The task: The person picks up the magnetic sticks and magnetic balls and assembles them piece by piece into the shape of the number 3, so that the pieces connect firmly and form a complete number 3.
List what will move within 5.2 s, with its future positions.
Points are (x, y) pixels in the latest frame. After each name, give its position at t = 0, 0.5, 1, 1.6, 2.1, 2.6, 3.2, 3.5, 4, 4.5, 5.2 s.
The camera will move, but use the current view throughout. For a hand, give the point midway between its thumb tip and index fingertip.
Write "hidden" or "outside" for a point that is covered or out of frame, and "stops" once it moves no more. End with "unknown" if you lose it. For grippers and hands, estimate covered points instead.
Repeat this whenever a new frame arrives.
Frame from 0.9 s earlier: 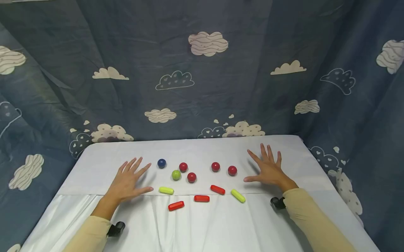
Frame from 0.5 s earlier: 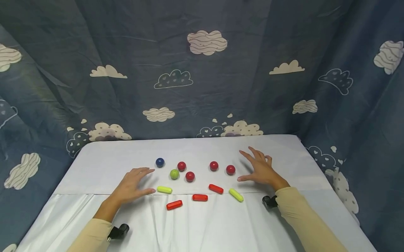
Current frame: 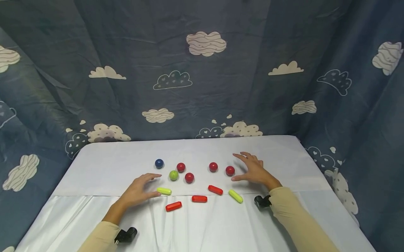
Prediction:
yellow magnetic stick: (164, 191) (164, 191) (164, 191) (164, 191) (164, 191) (165, 191) (164, 190) (167, 192) (175, 201) (185, 214) (197, 224)
left hand: (168, 183) (172, 186) (173, 188) (173, 191) (172, 191) (173, 191) (172, 191) (175, 193) (183, 202) (194, 215) (205, 225)

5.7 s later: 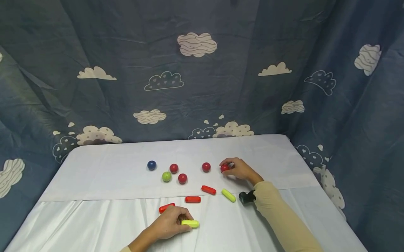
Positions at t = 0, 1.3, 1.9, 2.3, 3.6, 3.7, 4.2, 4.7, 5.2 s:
red magnetic ball: (225, 169) (225, 171) (223, 183) (217, 197) (207, 215) stops
right hand: (227, 169) (228, 171) (228, 182) (221, 195) (212, 214) (212, 215) (210, 217) stops

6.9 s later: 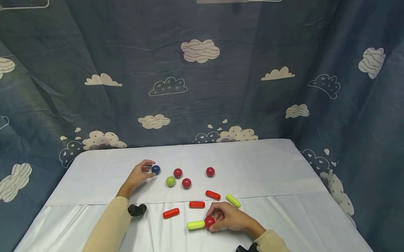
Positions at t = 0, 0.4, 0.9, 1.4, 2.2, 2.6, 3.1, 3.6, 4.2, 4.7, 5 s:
blue magnetic ball: (155, 170) (156, 170) (155, 169) (155, 171) (156, 173) (157, 179) (166, 192) (170, 210) (176, 222) (180, 224) (181, 224)
left hand: (161, 168) (163, 168) (164, 169) (163, 170) (166, 172) (168, 179) (175, 192) (180, 210) (187, 223) (190, 225) (191, 224)

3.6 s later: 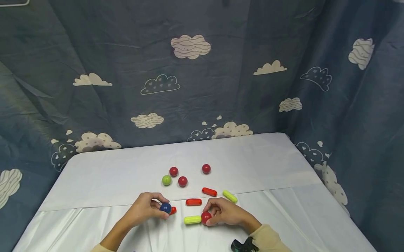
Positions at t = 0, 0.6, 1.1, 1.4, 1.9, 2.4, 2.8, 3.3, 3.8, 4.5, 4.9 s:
blue magnetic ball: (165, 209) (172, 221) (177, 223) (178, 222) stops
left hand: (176, 209) (184, 221) (187, 223) (188, 222) (188, 221) (189, 222) (195, 222) (199, 221) stops
right hand: (211, 216) (211, 216) (211, 216) (211, 216) (210, 217) (210, 217) (210, 216) (210, 216) (210, 217) (222, 198) (231, 192)

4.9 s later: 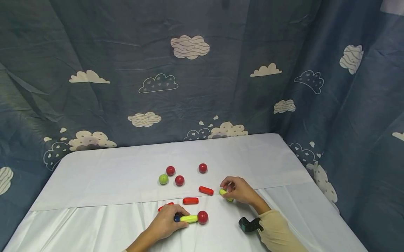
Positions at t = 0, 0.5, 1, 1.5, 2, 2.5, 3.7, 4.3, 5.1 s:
yellow magnetic stick: (226, 195) (226, 195) (226, 195) (220, 196) (208, 197) (204, 200) (202, 202) stops
right hand: (227, 191) (227, 192) (227, 192) (221, 191) (210, 192) (207, 194) (205, 196) (205, 196) (211, 179)

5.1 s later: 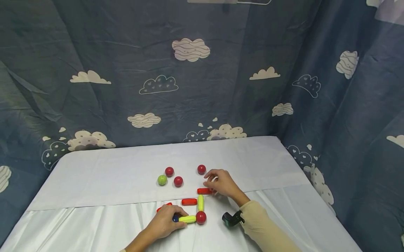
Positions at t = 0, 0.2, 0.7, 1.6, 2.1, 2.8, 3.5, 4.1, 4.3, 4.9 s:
red magnetic ball: (201, 169) (201, 169) (201, 169) (202, 170) (199, 171) (195, 181) (201, 184) (203, 186) (203, 186) (202, 189)
right hand: (210, 181) (209, 174) (208, 167) (205, 170) (201, 170) (199, 179) (203, 183) (205, 186) (206, 186) (206, 190)

